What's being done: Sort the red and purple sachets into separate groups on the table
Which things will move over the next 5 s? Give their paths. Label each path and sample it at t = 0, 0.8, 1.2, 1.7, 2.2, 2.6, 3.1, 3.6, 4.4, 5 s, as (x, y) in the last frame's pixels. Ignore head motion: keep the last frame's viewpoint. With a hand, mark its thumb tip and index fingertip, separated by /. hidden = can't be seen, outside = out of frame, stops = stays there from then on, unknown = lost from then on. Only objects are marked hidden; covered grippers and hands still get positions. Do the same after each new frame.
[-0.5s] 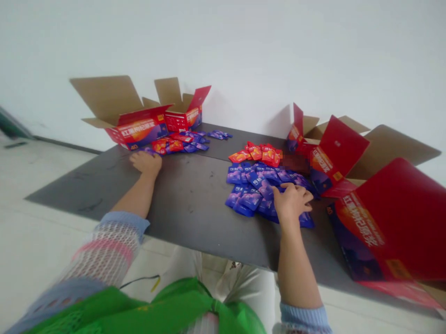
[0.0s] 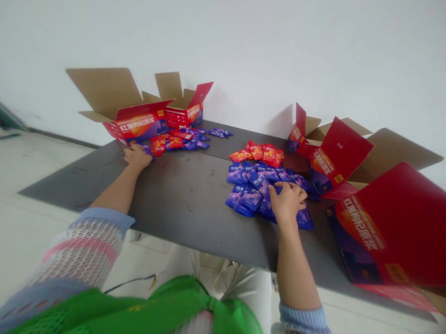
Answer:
purple sachet: (141, 149) (206, 171) (251, 187) (240, 197) (234, 192) (254, 189) (273, 189) (276, 191) stops
red and orange sachet: (159, 144) (159, 144) (159, 144) (159, 144) (159, 144) (159, 144) (159, 144) (159, 144) (154, 134) (227, 176)
right hand: (273, 187)/(276, 186) (254, 181)/(254, 180) (255, 180)/(251, 187) (236, 190)/(242, 198) (232, 192)/(237, 197) (260, 179)/(259, 188) (285, 185)/(286, 188) (289, 191)/(294, 190) (278, 184)/(283, 181) (242, 188)/(241, 180)

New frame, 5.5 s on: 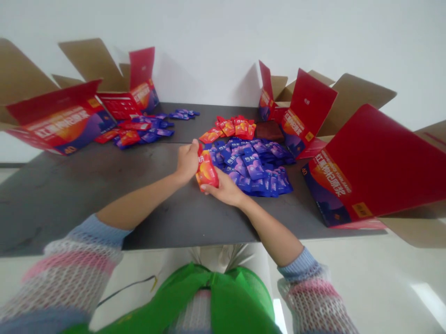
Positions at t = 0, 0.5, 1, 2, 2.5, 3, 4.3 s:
red and orange sachet: (206, 171) (198, 174) (194, 170) (200, 177) (198, 183) (234, 154) (251, 131)
left hand: (197, 138)/(194, 157) (175, 150)/(179, 167) (179, 149)/(181, 153) (178, 144)/(183, 153) (183, 148)/(175, 162) (157, 149)/(153, 156) (153, 144)/(159, 149)
right hand: (200, 186)/(203, 174) (208, 177)/(209, 182) (210, 173)/(212, 184) (209, 174)/(214, 180) (205, 182)/(214, 189) (246, 143)/(253, 162) (256, 128)/(258, 135)

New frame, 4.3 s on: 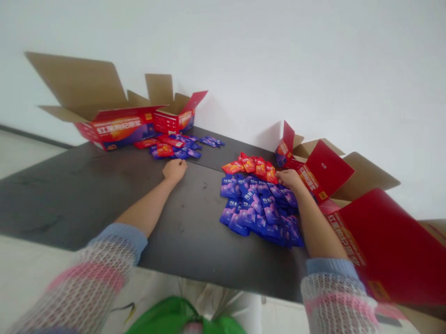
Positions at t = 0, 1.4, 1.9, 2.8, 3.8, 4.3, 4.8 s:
red and orange sachet: (164, 150) (183, 156) (248, 194) (244, 205) (239, 192) (250, 190) (276, 166)
left hand: (183, 162)/(185, 167) (182, 161)/(177, 164) (234, 198)/(235, 204) (228, 204)/(228, 209) (223, 195)/(220, 203) (234, 210)/(232, 214) (190, 172)/(190, 177)
right hand: (276, 173)/(277, 180) (234, 208)/(230, 207) (246, 190)/(245, 199) (257, 192)/(255, 209) (280, 193)/(297, 180) (264, 190)/(257, 192) (284, 163)/(281, 169)

